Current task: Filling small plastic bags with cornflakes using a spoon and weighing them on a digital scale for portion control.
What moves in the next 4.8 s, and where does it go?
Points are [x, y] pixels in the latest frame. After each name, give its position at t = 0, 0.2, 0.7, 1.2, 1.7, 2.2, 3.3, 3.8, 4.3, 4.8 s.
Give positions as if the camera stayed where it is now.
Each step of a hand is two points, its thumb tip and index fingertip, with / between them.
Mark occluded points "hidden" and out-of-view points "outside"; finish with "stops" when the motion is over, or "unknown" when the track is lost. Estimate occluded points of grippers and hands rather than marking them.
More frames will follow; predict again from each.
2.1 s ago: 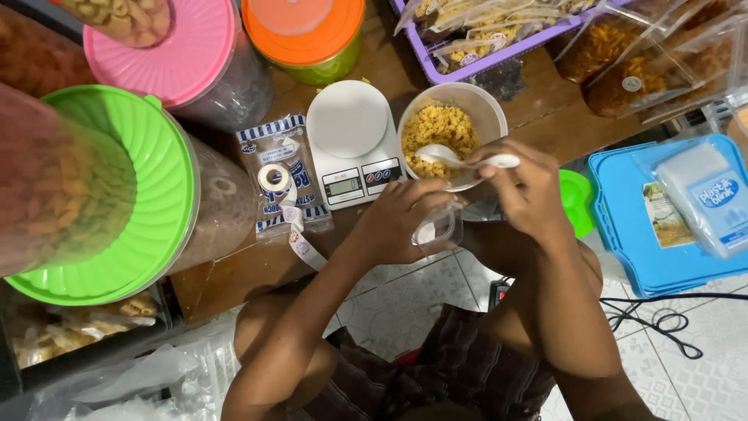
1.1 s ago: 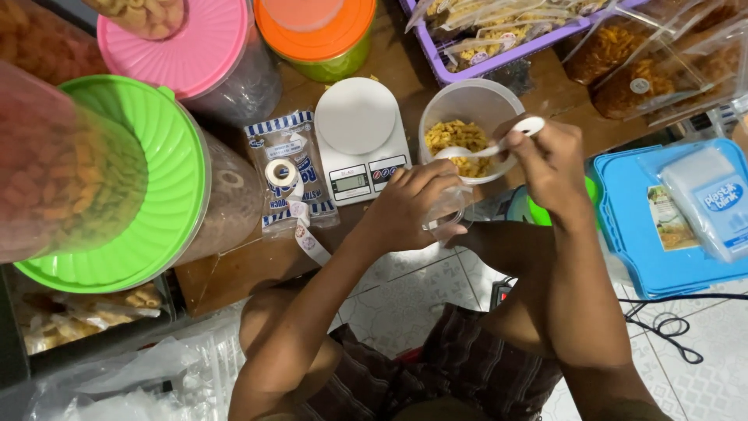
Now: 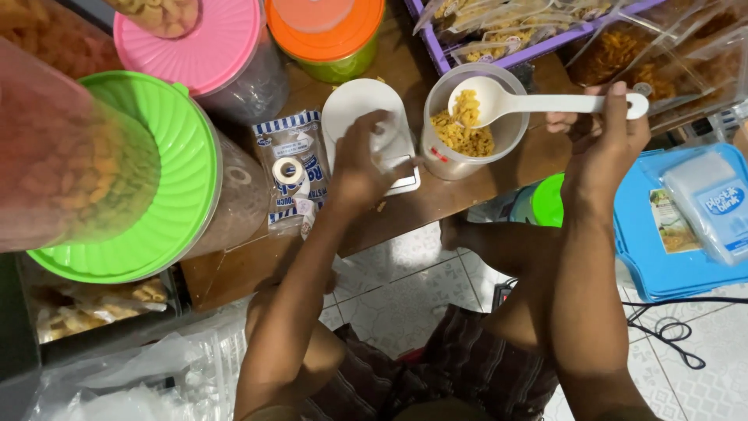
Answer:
white plastic spoon: [540, 103] [543, 95] [472, 114] [423, 150] [429, 151] [532, 111] [480, 134] [470, 142] [458, 147] [456, 155]
small clear plastic bag: [387, 140] [374, 132] [376, 128] [363, 125] [366, 124] [393, 144] [461, 223] stops
left hand: [419, 164]/[386, 116] [402, 143]/[365, 112] [403, 145]/[353, 104] [403, 140]/[341, 99] [403, 140]/[347, 99] [421, 160]/[395, 110] [478, 239]/[471, 196] stops
right hand: [615, 86]/[589, 94] [627, 90]/[600, 94] [550, 123]/[538, 120] [463, 189]/[463, 172] [466, 193]/[468, 177] [598, 127]/[589, 124] [482, 160]/[484, 154] [482, 159]/[475, 152] [469, 167]/[464, 160] [470, 169]/[462, 165]

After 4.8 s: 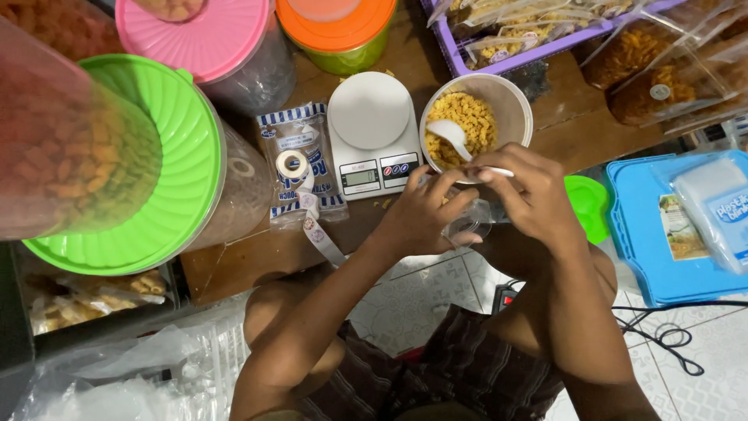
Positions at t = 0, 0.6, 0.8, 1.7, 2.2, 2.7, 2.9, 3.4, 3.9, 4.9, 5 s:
white plastic spoon: [465, 154] [483, 159] [481, 154] [547, 102] [547, 89] [463, 129] [441, 142] [417, 164] [524, 108] [502, 156] [504, 162]
small clear plastic bag: [469, 219] [469, 223] [468, 223] [448, 189] [372, 125] [370, 122] [369, 124] [371, 123] [402, 146] [474, 239] [470, 231]
clear plastic tub of cornflakes: [473, 129] [477, 133] [480, 133] [477, 111] [473, 113] [473, 113] [473, 113] [473, 113] [473, 113] [484, 152] [480, 144]
left hand: [482, 243]/[478, 191] [483, 242]/[482, 194] [483, 240]/[482, 193] [475, 224]/[465, 171] [397, 137]/[355, 102] [400, 140]/[346, 96] [401, 142]/[347, 95] [399, 140]/[347, 95] [437, 169]/[394, 101] [489, 255]/[484, 213] [487, 247]/[478, 204]
right hand: [480, 169]/[471, 164] [506, 155]/[493, 155] [500, 152]/[487, 152] [629, 103]/[605, 107] [624, 108]/[602, 101] [531, 150]/[516, 140] [492, 176]/[482, 163] [443, 214]/[437, 192] [582, 146]/[574, 131] [530, 159]/[512, 156] [540, 163]/[517, 160]

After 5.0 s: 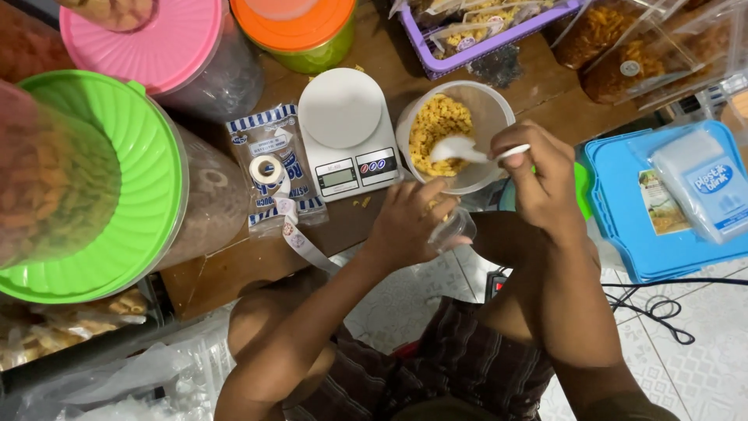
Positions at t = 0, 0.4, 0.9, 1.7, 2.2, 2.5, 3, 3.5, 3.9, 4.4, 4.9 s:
white plastic spoon: [477, 156] [471, 163] [486, 161] [494, 99] [515, 87] [516, 78] [459, 117] [414, 162] [410, 163] [515, 101] [532, 92]
small clear plastic bag: [451, 227] [449, 221] [447, 216] [432, 193] [368, 142] [359, 130] [364, 127] [361, 127] [359, 126] [347, 150] [347, 154]
clear plastic tub of cornflakes: [453, 138] [454, 132] [454, 129] [446, 107] stops
left hand: [469, 242]/[458, 199] [467, 235]/[453, 190] [465, 234]/[449, 186] [459, 214]/[443, 164] [404, 157]/[357, 109] [393, 143]/[344, 107] [398, 145]/[341, 104] [389, 149]/[335, 104] [392, 147]/[332, 103] [354, 119]/[349, 104] [343, 115]/[334, 91]
right hand: [512, 155]/[491, 153] [499, 159]/[482, 160] [534, 137]/[506, 143] [582, 93]/[548, 83] [614, 94]/[589, 84] [617, 95]/[592, 90] [564, 121]/[538, 113] [464, 201]/[460, 184] [457, 211]/[453, 193] [617, 137]/[596, 125] [614, 119]/[606, 113]

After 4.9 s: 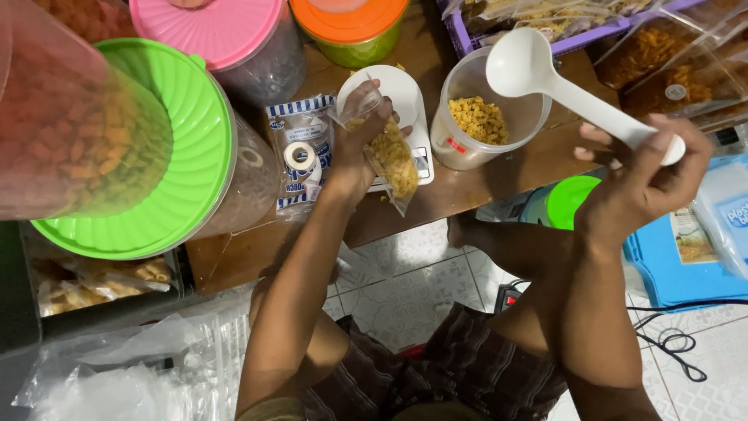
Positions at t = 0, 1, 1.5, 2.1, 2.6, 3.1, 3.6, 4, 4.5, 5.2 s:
white plastic spoon: [580, 101] [491, 152] [493, 157] [497, 165] [503, 169] [527, 142] [571, 106] [583, 91] [508, 120] [447, 161]
small clear plastic bag: [383, 146] [486, 241] [485, 244] [480, 231] [480, 232] [478, 231] [472, 193] [434, 163] [391, 122] [394, 120]
clear plastic tub of cornflakes: [489, 111] [490, 152] [494, 157] [488, 140] [489, 142] [494, 140] [485, 110] stops
left hand: [386, 108]/[377, 84] [489, 244]/[496, 216] [487, 246]/[496, 220] [484, 233]/[490, 203] [485, 234]/[493, 204] [483, 232]/[489, 202] [484, 209]/[489, 172] [464, 191]/[446, 132] [426, 142]/[366, 94] [416, 137]/[372, 89]
right hand: [663, 134]/[653, 128] [501, 174]/[494, 171] [501, 178]/[497, 169] [524, 171]/[512, 167] [534, 166]/[509, 168] [582, 123]/[545, 129] [661, 114]/[626, 107] [678, 113]/[646, 103] [593, 138]/[568, 129] [501, 195]/[485, 177]

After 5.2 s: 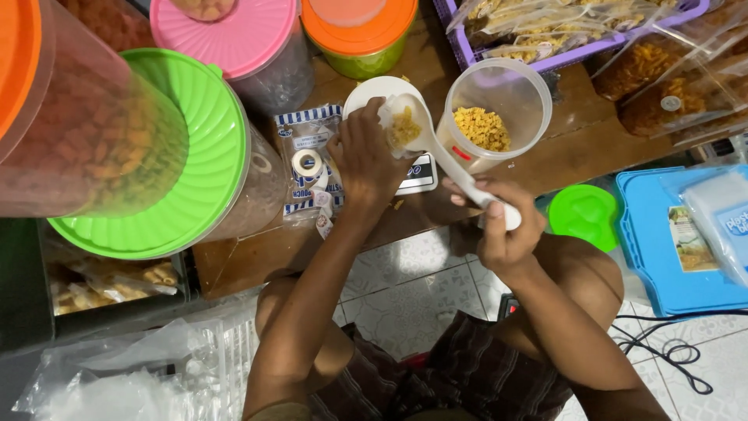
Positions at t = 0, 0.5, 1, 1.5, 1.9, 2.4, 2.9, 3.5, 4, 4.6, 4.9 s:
white plastic spoon: [451, 167] [448, 168] [493, 143] [570, 107] [534, 137] [529, 152] [543, 130] [526, 110] [458, 164] [454, 161] [464, 154]
small clear plastic bag: [399, 129] [400, 124] [393, 129] [384, 154] [438, 170] [456, 181] [446, 175] [400, 132] [396, 125] stops
left hand: [420, 146]/[378, 98] [421, 148]/[377, 98] [420, 132]/[391, 97] [366, 108]/[388, 90] [465, 195]/[464, 124] [475, 206]/[480, 153] [465, 201]/[463, 131] [435, 152]/[386, 101] [427, 142]/[373, 93] stops
right hand: [504, 200]/[488, 183] [485, 215]/[472, 196] [564, 209]/[548, 184] [646, 144]/[638, 137] [592, 131]/[587, 128] [574, 135]/[559, 139] [625, 108]/[599, 107] [627, 130]/[608, 124] [497, 223]/[500, 199] [483, 223]/[490, 202] [504, 224]/[509, 202]

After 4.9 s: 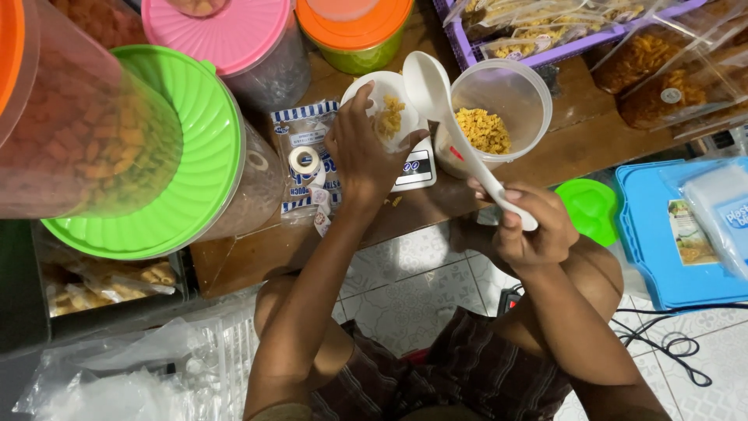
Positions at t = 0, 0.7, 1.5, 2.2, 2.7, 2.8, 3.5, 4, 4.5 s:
white plastic spoon: [464, 149] [534, 112] [535, 122] [514, 132] stops
small clear plastic bag: [393, 118] [376, 145] [357, 130] [329, 144] [320, 134] [316, 131] [325, 120] stops
left hand: [425, 132]/[366, 85] [370, 109]/[379, 74] [354, 99]/[352, 66] [309, 90]/[325, 79] [324, 105]/[315, 84] [322, 104]/[315, 81] [310, 94]/[298, 81] stops
right hand: [505, 219]/[509, 196] [606, 174]/[604, 159] [575, 111]/[580, 104] [398, 209]/[397, 168] [401, 209]/[407, 161] [404, 208]/[413, 158] [404, 201]/[402, 164] stops

